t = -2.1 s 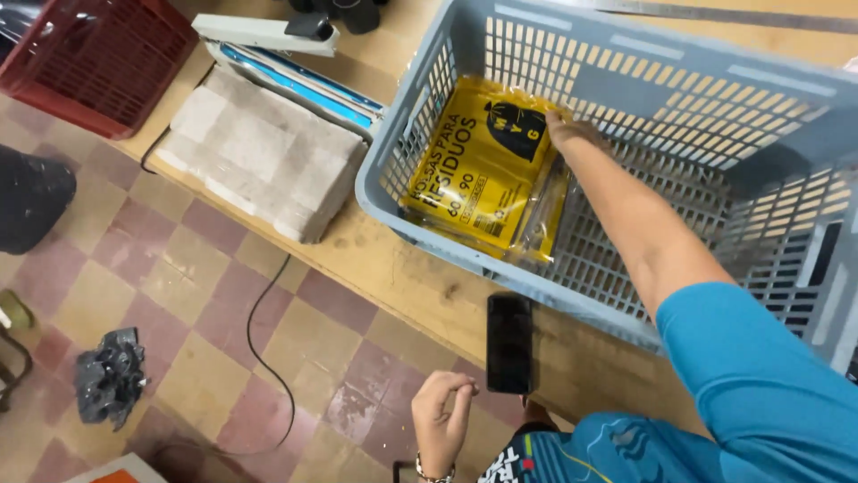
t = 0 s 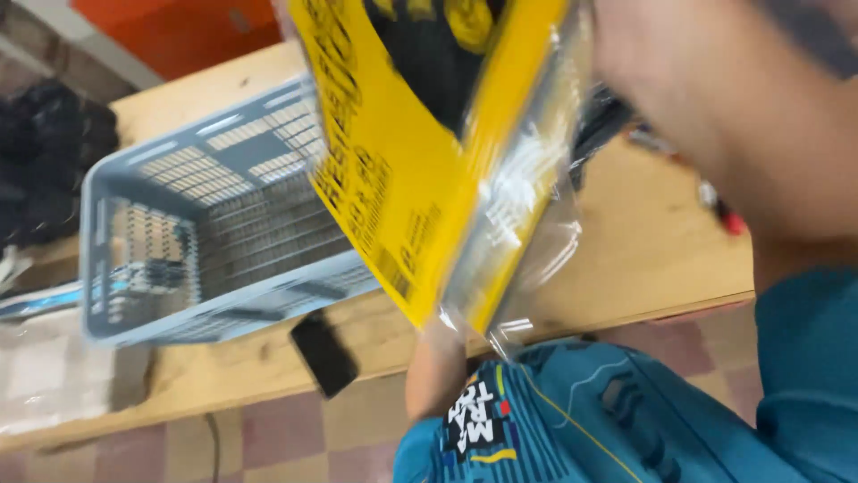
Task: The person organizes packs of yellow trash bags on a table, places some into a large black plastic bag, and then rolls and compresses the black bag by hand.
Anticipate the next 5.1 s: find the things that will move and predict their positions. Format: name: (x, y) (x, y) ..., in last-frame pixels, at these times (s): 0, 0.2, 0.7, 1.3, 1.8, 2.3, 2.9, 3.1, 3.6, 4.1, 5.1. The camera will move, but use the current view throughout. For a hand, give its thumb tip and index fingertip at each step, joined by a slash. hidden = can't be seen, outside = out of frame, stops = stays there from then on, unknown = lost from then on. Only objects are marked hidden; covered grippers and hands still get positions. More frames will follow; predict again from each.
yellow trash bag pack: (436, 148) (629, 183) (647, 244) (639, 225) (639, 225) (639, 225) (651, 229) (653, 228) (656, 232) (582, 267) (488, 303)
yellow trash bag pack: hidden hidden hidden hidden hidden hidden hidden hidden hidden (691, 201) (660, 222)
large black plastic bag: (601, 127) (601, 127) (601, 127) (583, 79) (524, 92) (529, 116) (515, 170) stops
left hand: (451, 201)/(490, 173) (533, 214)/(563, 196) (569, 250)/(563, 255) (505, 197)/(467, 172) (471, 139)/(446, 118) (501, 143)/(499, 138) (605, 255)/(589, 253) (607, 240)/(567, 245) (601, 240)/(581, 245) (504, 285)/(490, 279) (580, 253)/(556, 246)

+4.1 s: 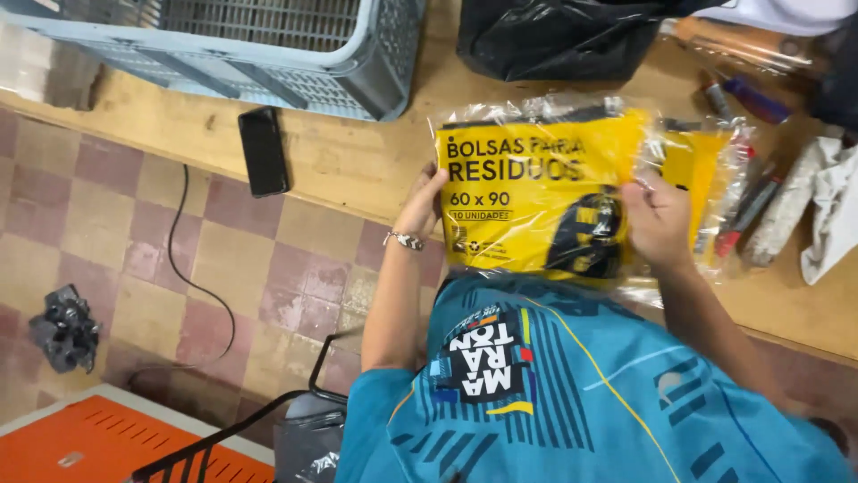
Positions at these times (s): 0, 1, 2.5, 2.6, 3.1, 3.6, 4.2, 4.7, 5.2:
yellow trash bag pack: (539, 195) (437, 181) hidden hidden hidden hidden hidden hidden hidden
yellow trash bag pack: (690, 188) (645, 193) (444, 165) (445, 166) (440, 166) (440, 166) hidden hidden hidden
yellow trash bag pack: hidden hidden (623, 186) (623, 186) (627, 180) (629, 178) (458, 175) (425, 175) (425, 175)
yellow trash bag pack: hidden hidden hidden hidden hidden hidden (636, 184) (636, 184) (659, 194)
left hand: (455, 172)/(451, 160) (553, 182)/(537, 162) (382, 157)/(364, 142) (383, 159)/(365, 142) (545, 185)/(541, 161) (569, 161)/(543, 142) (391, 148)/(373, 135) (477, 173)/(474, 155) (597, 176)/(562, 165)
right hand: (623, 188)/(632, 218) (564, 228)/(582, 188) (511, 175)/(525, 165) (520, 187)/(551, 157) (546, 208)/(559, 160) (560, 193)/(573, 154) (525, 165)/(528, 171) (542, 209)/(561, 167) (558, 208)/(580, 169)

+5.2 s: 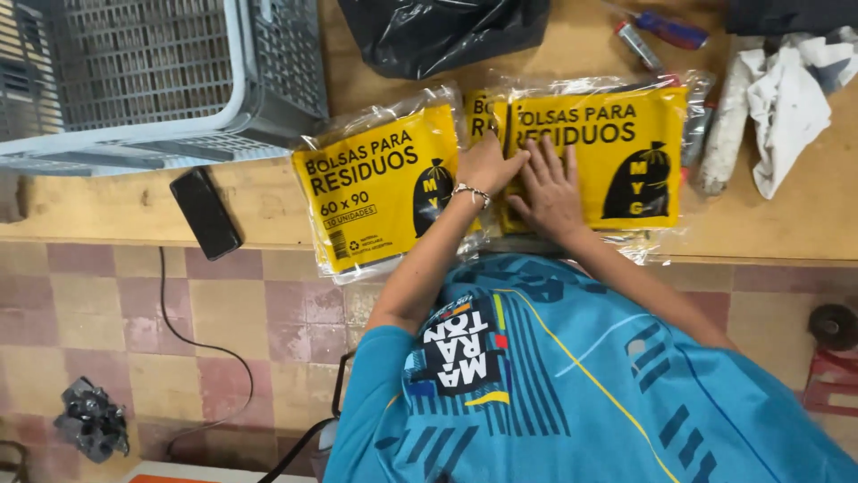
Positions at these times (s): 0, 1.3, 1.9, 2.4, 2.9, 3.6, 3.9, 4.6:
yellow trash bag pack: (597, 158) (449, 185) (420, 185) (382, 193) stops
yellow trash bag pack: hidden (561, 164) (561, 164) (561, 164) (561, 152) (548, 153) (544, 155) (456, 176)
left hand: (535, 152)/(500, 148) (349, 218)/(354, 206) (328, 202)/(301, 194) (327, 201)/(301, 194) (326, 203)/(300, 198) (324, 202)/(295, 196) (327, 199)/(300, 194) (302, 219)/(354, 188)
right hand: (505, 195)/(515, 151) (410, 175)/(417, 157) (485, 179)/(483, 161) (488, 172)/(489, 133) (598, 175)/(615, 164) (615, 156)/(629, 167) (612, 155)/(617, 167) (543, 143)/(542, 144)

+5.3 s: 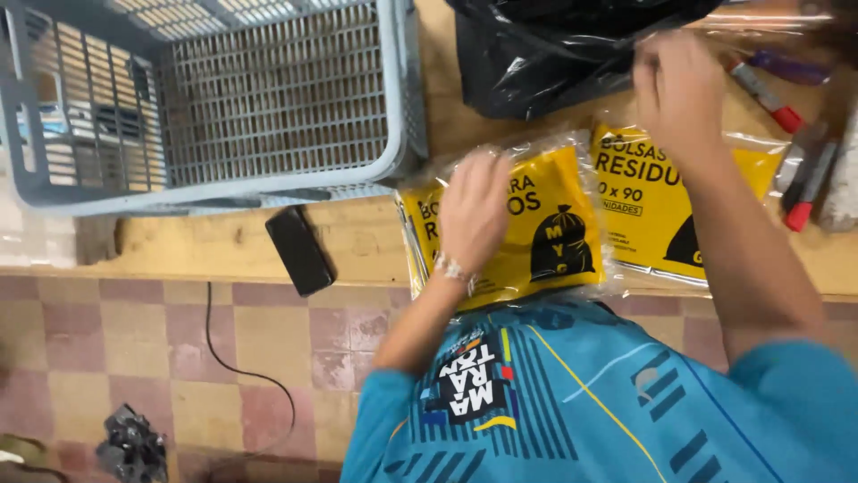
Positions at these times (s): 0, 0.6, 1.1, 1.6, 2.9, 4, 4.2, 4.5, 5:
yellow trash bag pack: (507, 228) (507, 228) (507, 228) (507, 228) (509, 240) (608, 134) (599, 98) (575, 113) (594, 42)
large black plastic bag: (563, 51) (575, 14) (587, 14) (528, 75) (528, 75) (528, 75) (528, 75) outside outside
left hand: (492, 176)/(504, 152) (515, 8)/outside (574, 103)/(550, 80) (324, 241)/(273, 248) (494, 281)/(501, 280) (616, 128)/(577, 106) (614, 36)/(587, 22) outside (479, 28)/(483, 3)
right hand: (638, 73)/(641, 66) (603, 37)/outside (605, 50)/outside (495, 198)/(486, 135) (463, 273)/(481, 218) (627, 152)/(615, 139) (628, 111)/(613, 107) (616, 110)/(607, 111) (654, 26)/(634, 39)

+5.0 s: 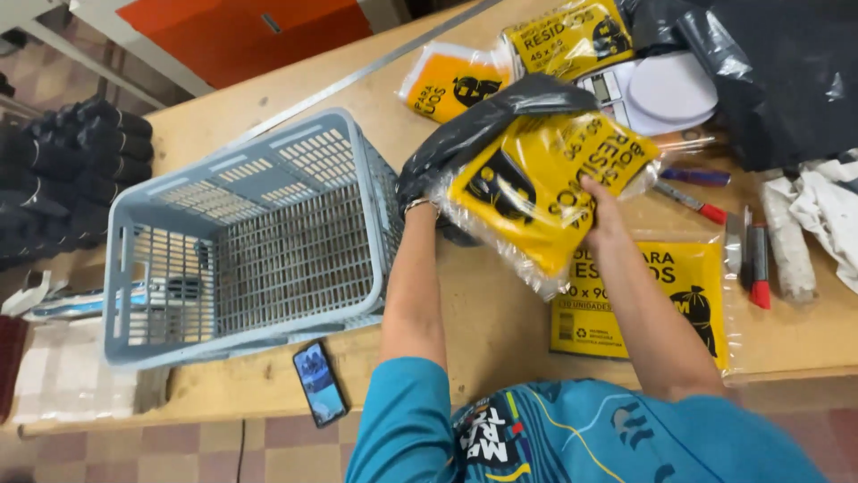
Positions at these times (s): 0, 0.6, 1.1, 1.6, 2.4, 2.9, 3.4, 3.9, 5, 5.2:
yellow trash bag pack: (543, 185) (522, 148) (514, 146) (509, 154) (509, 154) (509, 154) (541, 197) (561, 302) (578, 286) (577, 279)
yellow trash bag pack: (641, 302) (641, 302) (641, 302) (641, 302) (639, 298) (722, 311) stops
large black plastic bag: (476, 141) (476, 139) (485, 141) (502, 159) (512, 168) (519, 169) (547, 223) (568, 303) (562, 295) (542, 298)
left hand: (458, 183)/(459, 167) (485, 252)/(484, 248) (578, 162)/(595, 125) (566, 176)/(564, 173) (441, 125)/(439, 120) (446, 103)/(441, 112) (415, 174)/(431, 175) (410, 327)/(443, 303) (479, 390)/(468, 368) (431, 366)/(429, 375)
right hand: (580, 173)/(574, 180) (500, 147)/(508, 154) (505, 193)/(513, 172) (568, 182)/(579, 189) (641, 257)/(632, 255) (551, 220)/(538, 219) (630, 179)/(617, 190) (688, 288)/(634, 277) (683, 328)/(674, 280) (700, 277)/(698, 262)

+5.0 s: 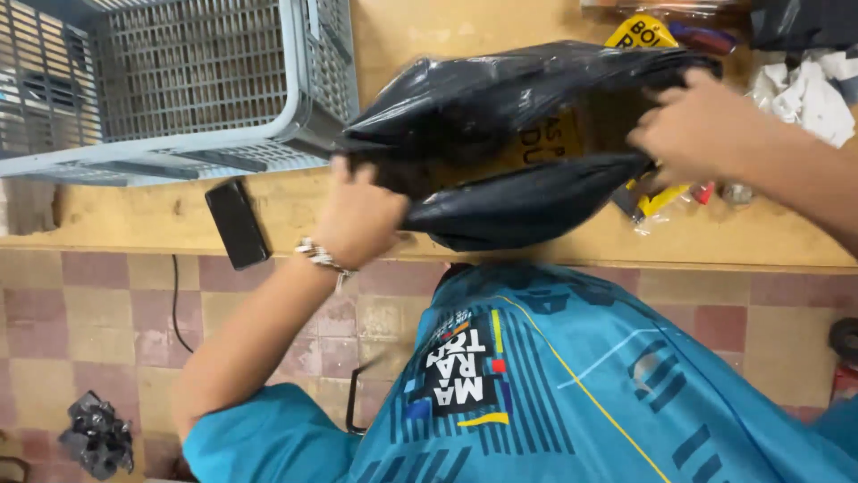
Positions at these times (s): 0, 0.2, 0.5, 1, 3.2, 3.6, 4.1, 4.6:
yellow trash bag pack: (536, 141) (537, 127) (503, 122) hidden hidden hidden hidden hidden
large black plastic bag: (516, 145) (492, 141) (470, 144) (550, 99) (525, 137) (504, 157) (516, 140) (516, 141)
blue-handled screwdriver: (701, 38) hidden hidden hidden outside (523, 16) (540, 223) (698, 8)
left hand: (404, 239)/(397, 216) (351, 205)/(349, 216) (296, 184)/(303, 237) (453, 214)/(423, 39) (494, 125)/(507, 129) (499, 117)/(503, 131) (476, 141)/(498, 121) (477, 146)/(497, 131)
right hand: (632, 199)/(640, 148) (671, 142)/(675, 125) (730, 92)/(733, 85) (670, 161)/outside outside (498, 31)/(510, 31) (520, 235)/(522, 201) (714, 2)/(701, 19)

